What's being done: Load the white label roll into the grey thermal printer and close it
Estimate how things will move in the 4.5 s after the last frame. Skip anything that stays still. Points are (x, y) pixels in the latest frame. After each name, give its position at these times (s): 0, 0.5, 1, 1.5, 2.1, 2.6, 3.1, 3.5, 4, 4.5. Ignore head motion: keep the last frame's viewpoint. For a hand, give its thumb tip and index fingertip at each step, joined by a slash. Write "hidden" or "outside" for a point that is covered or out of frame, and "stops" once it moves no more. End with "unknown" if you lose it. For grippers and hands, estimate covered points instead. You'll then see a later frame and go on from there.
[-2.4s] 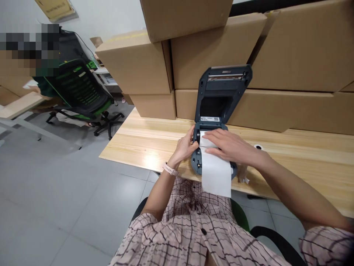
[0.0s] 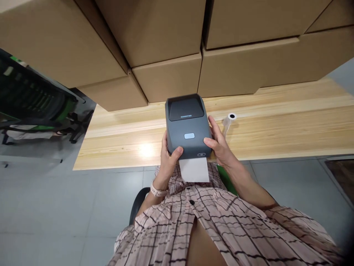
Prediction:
grey thermal printer: (188, 127) (188, 128) (187, 129) (188, 130) (187, 123) (186, 115) stops
large white label roll: (184, 124) (184, 124) (184, 124) (184, 124) (184, 124) (184, 124) (185, 122) (189, 122) (221, 96) (210, 104)
left hand: (181, 144)/(170, 128) (193, 173)/(193, 173) (165, 157)/(168, 158) (171, 154)/(164, 136) (156, 128)/(159, 110) (172, 127)/(168, 118) (171, 129)/(172, 121) (171, 130)/(174, 126) (170, 131)/(174, 125) (170, 130)/(173, 122)
right hand: (203, 137)/(209, 115) (203, 136)/(208, 114) (192, 142)/(186, 139) (214, 148)/(209, 129) (217, 123)/(216, 85) (188, 33)/(200, 17) (180, 130)/(175, 114) (191, 131)/(171, 109) (215, 98)/(215, 72) (218, 108)/(216, 84)

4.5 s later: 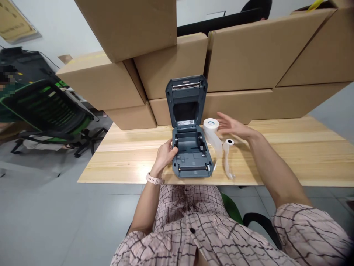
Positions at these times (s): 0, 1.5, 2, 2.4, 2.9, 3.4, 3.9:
small white paper roll: (228, 146) (188, 150) stops
left hand: (175, 149)/(178, 142) (177, 147)/(177, 142) (177, 147)/(177, 141) (179, 146)/(177, 140) (180, 144)/(178, 138) (180, 147)/(173, 138) (168, 167)/(163, 155)
right hand: (218, 134)/(216, 115) (190, 159)/(181, 158) (195, 176)/(184, 166) (199, 174)/(187, 169) (206, 175)/(187, 170) (202, 182)/(191, 176) (214, 68)/(191, 81)

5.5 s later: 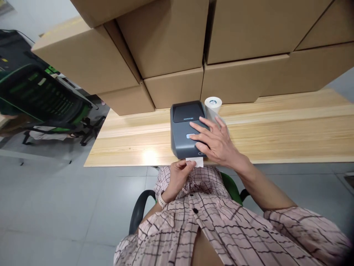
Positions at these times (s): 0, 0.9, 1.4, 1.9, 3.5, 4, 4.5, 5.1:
grey thermal printer: (189, 130) (188, 117) stops
large white label roll: (212, 108) (212, 108) (212, 108) (212, 108) (201, 111) (190, 125) stops
small white paper roll: hidden (189, 131) (190, 131) (188, 130) (229, 127) stops
left hand: (198, 162)/(195, 170) (197, 161)/(196, 168) (174, 149)/(178, 152) (178, 132)/(171, 112) (177, 130)/(170, 113) (176, 129)/(167, 114) (175, 128)/(169, 115) (176, 127)/(173, 115)
right hand: (197, 142)/(188, 138) (185, 55)/(185, 27) (188, 130)/(181, 132) (187, 133)/(179, 130) (204, 124)/(194, 111) (187, 134)/(185, 123) (188, 162)/(179, 148) (185, 164)/(178, 149)

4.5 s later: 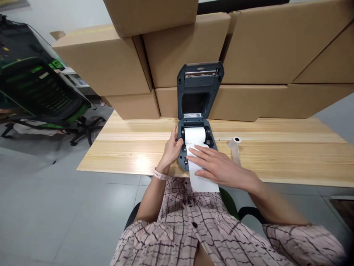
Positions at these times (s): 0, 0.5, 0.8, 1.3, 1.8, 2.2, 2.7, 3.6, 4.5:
grey thermal printer: (196, 128) (196, 128) (196, 127) (197, 129) (198, 141) (198, 141) (199, 140) (199, 143) (200, 143)
left hand: (182, 138)/(176, 123) (184, 137)/(180, 125) (185, 136)/(181, 125) (196, 164)/(178, 142) (194, 169)/(171, 145) (189, 149)/(178, 135) (190, 153)/(181, 138) (188, 176)/(188, 184) (179, 161)/(175, 147)
right hand: (195, 174)/(186, 159) (191, 176)/(185, 160) (191, 180)/(184, 162) (231, 56)/(224, 50) (217, 152)/(204, 143) (212, 152)/(217, 133) (213, 155)/(217, 137) (206, 155)/(199, 149) (229, 158)/(222, 143)

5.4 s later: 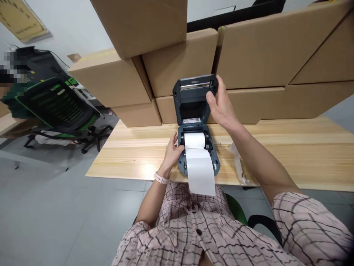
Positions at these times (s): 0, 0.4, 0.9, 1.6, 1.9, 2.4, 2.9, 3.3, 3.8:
large white label roll: (195, 140) (194, 140) (204, 138) (218, 132) stops
small white paper roll: (233, 148) (233, 148) (233, 148) (233, 148) (237, 145) (197, 147) (192, 149) stops
left hand: (184, 146)/(177, 130) (181, 146)/(180, 137) stops
right hand: (207, 93)/(213, 73) (192, 131)/(189, 115) (207, 151)/(188, 117) (221, 133)/(219, 112) (238, 150)/(230, 143) (196, 150)/(188, 143) (196, 160)/(189, 154) (192, 171)/(189, 157) (193, 170)/(190, 162)

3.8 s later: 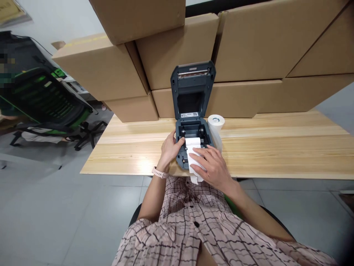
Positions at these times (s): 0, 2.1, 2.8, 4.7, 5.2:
grey thermal printer: (192, 128) (196, 140) (196, 142) (196, 134) (194, 127)
left hand: (184, 138)/(179, 131) (188, 151)/(181, 139) (205, 171)/(203, 178) (204, 172)/(203, 179) unknown

